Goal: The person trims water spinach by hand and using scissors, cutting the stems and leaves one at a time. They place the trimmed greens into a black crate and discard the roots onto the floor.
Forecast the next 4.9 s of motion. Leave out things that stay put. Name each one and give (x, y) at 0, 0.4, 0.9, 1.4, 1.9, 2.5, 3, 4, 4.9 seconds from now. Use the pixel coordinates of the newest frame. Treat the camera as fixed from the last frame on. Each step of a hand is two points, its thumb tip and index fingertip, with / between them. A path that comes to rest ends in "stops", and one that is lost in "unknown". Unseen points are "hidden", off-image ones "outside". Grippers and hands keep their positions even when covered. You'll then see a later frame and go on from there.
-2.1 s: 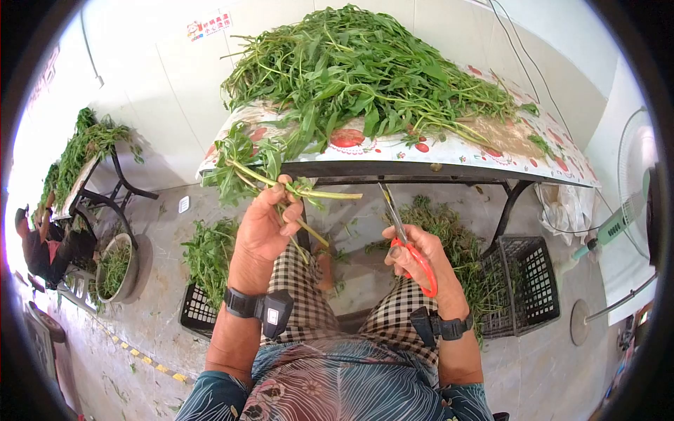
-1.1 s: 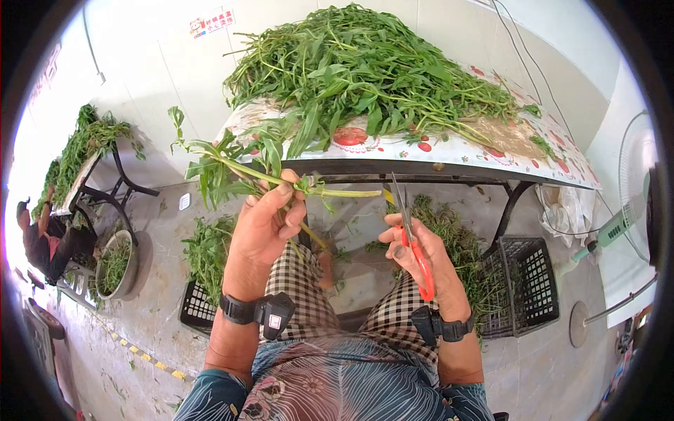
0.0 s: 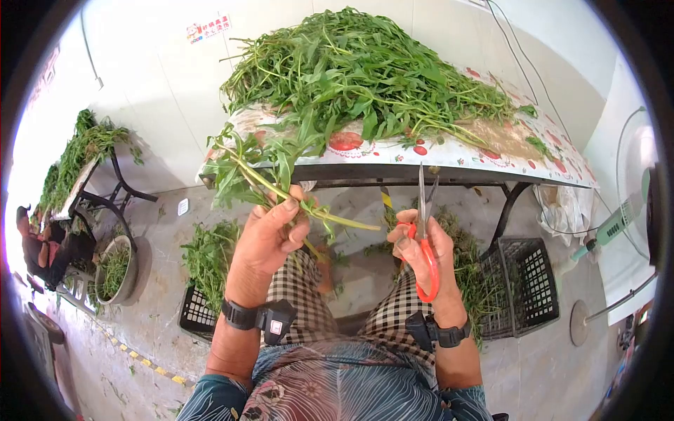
red-handled scissors: (423, 238) (418, 241) (412, 241) (410, 240) (408, 238) (403, 237) (399, 242) (380, 245) (383, 253)
bunch of leafy water spinach stems: (274, 189) (279, 192) (279, 193) (279, 193) (280, 193) (279, 194) (260, 191) (275, 198) (294, 206)
left hand: (288, 202)/(298, 194) (296, 206)/(307, 197) (296, 208)/(307, 201) (296, 209)/(307, 200) (296, 209)/(305, 200) (287, 201)/(297, 192) (275, 197)/(281, 187) (299, 207)/(306, 200) (322, 223)/(335, 232)
right hand: (399, 241)/(402, 217) (388, 245)/(391, 219) (385, 246)/(386, 221) (383, 245)/(386, 223) (385, 245)/(384, 223) (389, 247)/(381, 221) (398, 254)/(383, 229) (377, 248)/(364, 230) (359, 267)/(362, 242)

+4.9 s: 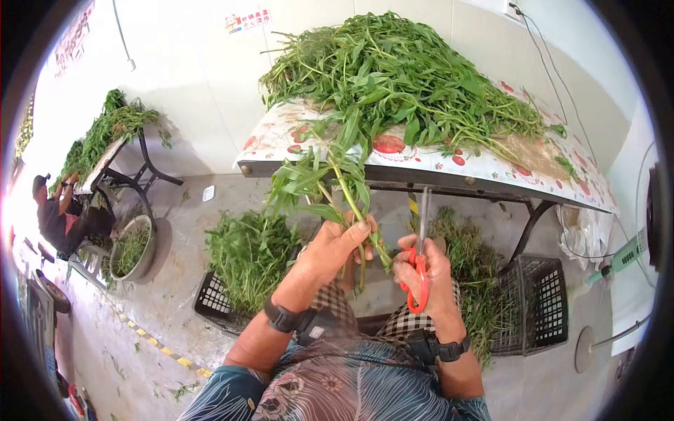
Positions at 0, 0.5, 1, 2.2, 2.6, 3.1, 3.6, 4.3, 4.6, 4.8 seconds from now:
red-handled scissors: (419, 256) (405, 265) (400, 273) (449, 282) (445, 282) (441, 280) stops
bunch of leafy water spinach stems: (339, 202) (341, 205) (310, 206) (255, 220) (236, 249) (236, 249) (245, 278) (250, 259) stops
left hand: (367, 221)/(375, 232) (365, 236)/(376, 232) (331, 213)/(341, 199) (266, 222)/(275, 223) (235, 252)/(249, 258) (238, 255)/(245, 264) (249, 299)/(248, 297) (256, 269)/(252, 268) (260, 276)/(256, 275) (258, 275)/(254, 273)
right hand: (395, 267)/(400, 243) (384, 276)/(385, 254) (385, 287)/(385, 267) (445, 274)/(443, 270) (441, 271)/(436, 269) (439, 269)/(435, 268) stops

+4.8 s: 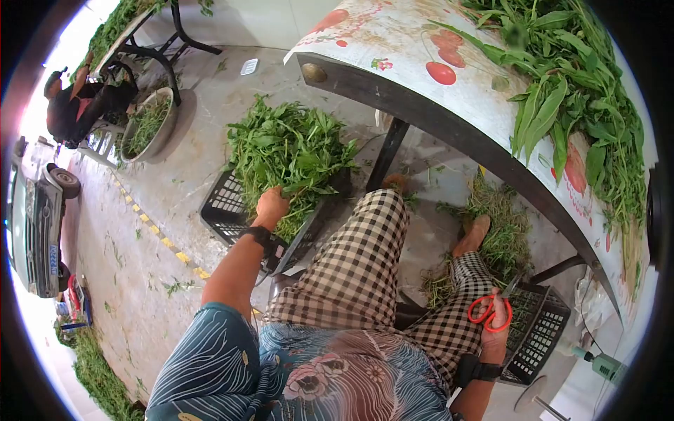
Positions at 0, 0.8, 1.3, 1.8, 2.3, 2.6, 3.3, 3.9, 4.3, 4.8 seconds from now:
red-handled scissors: (496, 304) (495, 303) (496, 302) (493, 303) (492, 303) (494, 305) (538, 358) (627, 315) (636, 249) hidden
left hand: (288, 199)/(283, 193) (288, 202)/(284, 193) (290, 199)/(283, 192) (291, 194)/(285, 190) (292, 191)/(294, 188) (267, 181)/(271, 178) (561, 264)/(571, 254) (608, 198)/(606, 193) stops
right hand: (500, 294)/(495, 289) (500, 290)/(493, 286) (499, 290)/(492, 286) (497, 290)/(492, 285) (498, 290)/(491, 285) (501, 293)/(494, 287) (536, 368)/(532, 343) (619, 321)/(634, 302) (634, 264)/(643, 249) unknown

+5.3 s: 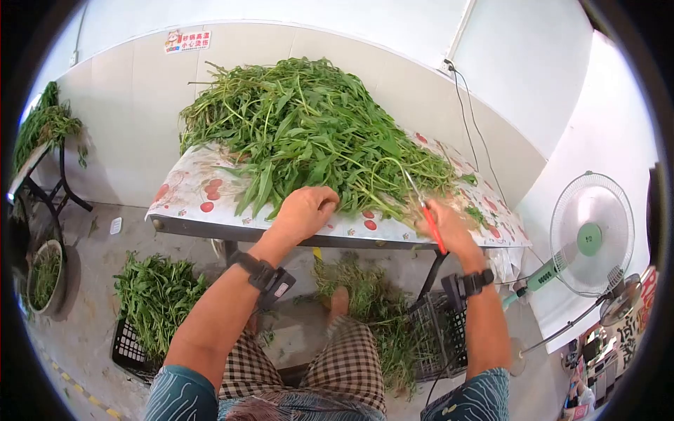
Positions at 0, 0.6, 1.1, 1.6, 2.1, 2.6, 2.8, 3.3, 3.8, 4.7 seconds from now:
red-handled scissors: (424, 208) (516, 51) (420, 178) (391, 246) (379, 278) (381, 341) (375, 333) (374, 311) (382, 304) (407, 261)
long branching water spinach stalk: (369, 179) (374, 34) (341, 129) (328, 170) (315, 196) (333, 213) (335, 218) (340, 225) (333, 216) (329, 215)
thin water spinach sprigs: hidden hidden hidden hidden hidden hidden hidden hidden (304, 245) (300, 210)
left hand: (331, 204)/(333, 201) (329, 204)/(332, 202) (328, 202)/(332, 200) (334, 246)/(339, 242) (341, 248)/(344, 249) (339, 253)/(343, 248) (341, 259)/(345, 253) (356, 275)/(362, 274) (305, 246)/(314, 242) (328, 217)/(336, 208)
right hand: (421, 227)/(426, 210) (495, 38)/(500, 35) (409, 176)/(406, 166) (378, 248)/(389, 227) (375, 272)/(383, 251) (396, 347)/(361, 331) (380, 334)/(355, 317) (372, 314)/(359, 297) (380, 304)/(366, 296) (419, 259)/(389, 246)

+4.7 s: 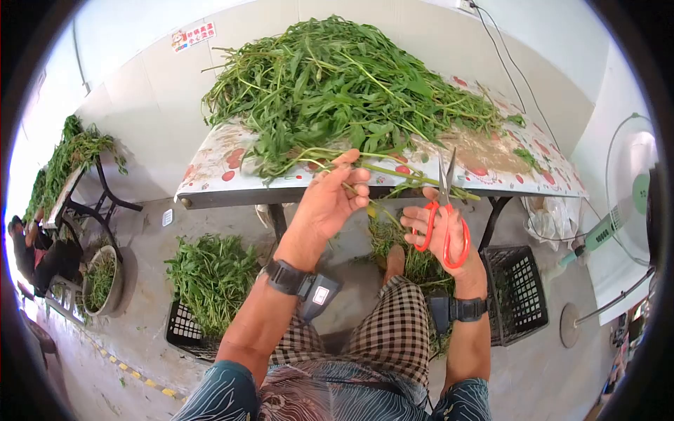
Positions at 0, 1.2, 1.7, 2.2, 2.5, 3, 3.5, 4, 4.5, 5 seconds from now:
red-handled scissors: (443, 208) (400, 198) (426, 179) (413, 149) (410, 154) (414, 131) (470, 113) (466, 121) (423, 128) (450, 105)
long branching water spinach stalk: (353, 164) (341, 158) (343, 160) (336, 145) (332, 143) (327, 116) (329, 83) (330, 96) (313, 123) (311, 117)
thin water spinach sprigs: (316, 162) (290, 157) (271, 157) (264, 166) (262, 165) (259, 166) (261, 168) (265, 164) (254, 158) (259, 139)
left hand: (345, 164)/(356, 154) (329, 145)/(346, 148) (283, 145)/(300, 148) (278, 154)/(288, 150) (283, 156)/(293, 152) (282, 157)/(292, 157) (285, 159)/(296, 157) (294, 154)/(308, 151) (298, 133)/(304, 133) (296, 121)/(301, 124)
right hand: (456, 204)/(424, 193) (405, 185)/(378, 196) (405, 179)/(410, 168) (421, 154)/(418, 137) (413, 160)/(406, 142) (419, 139)/(412, 122) (448, 111)/(455, 101) (445, 119)/(447, 110) (412, 138)/(410, 131) (449, 95)/(435, 91)

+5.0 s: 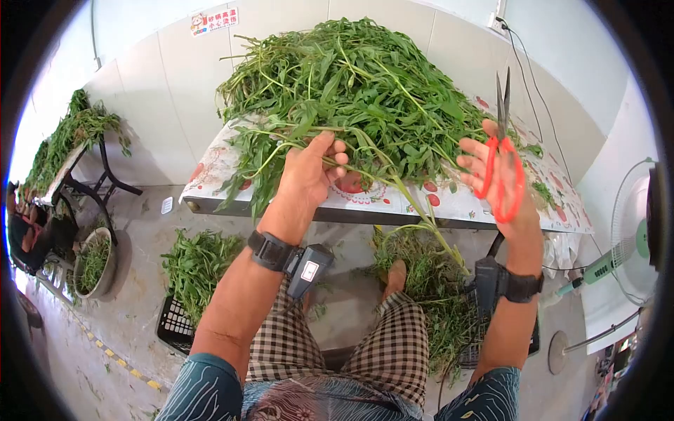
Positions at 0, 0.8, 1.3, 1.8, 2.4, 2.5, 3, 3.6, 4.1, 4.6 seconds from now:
red-handled scissors: (501, 147) (421, 215) (422, 207) (447, 193) (499, 186) (502, 175) (397, 132) (429, 104) (416, 163) (409, 175)
long branching water spinach stalk: (345, 131) (338, 130) (335, 128) (348, 130) (358, 129) (360, 128) (342, 123) (345, 107) (337, 142) (306, 136)
thin water spinach sprigs: (284, 147) (284, 149) (283, 149) (287, 150) (287, 152) (288, 152) (279, 154) stops
left hand: (328, 133)/(333, 137) (330, 135)/(336, 137) (330, 133)/(335, 139) (327, 135)/(338, 139) (322, 141)/(333, 140) (322, 140)/(333, 138) (324, 144)/(332, 133) (326, 141)/(337, 136) (339, 147)/(348, 136) (335, 150)/(348, 148)
right hand: (506, 139)/(485, 127) (419, 220)/(425, 229) (414, 206)/(427, 232) (441, 205)/(454, 184) (489, 198)/(492, 173) (488, 184)/(493, 164) (405, 144)/(398, 120) (424, 110)/(428, 89) (414, 170)/(414, 147) (401, 189)/(408, 160)

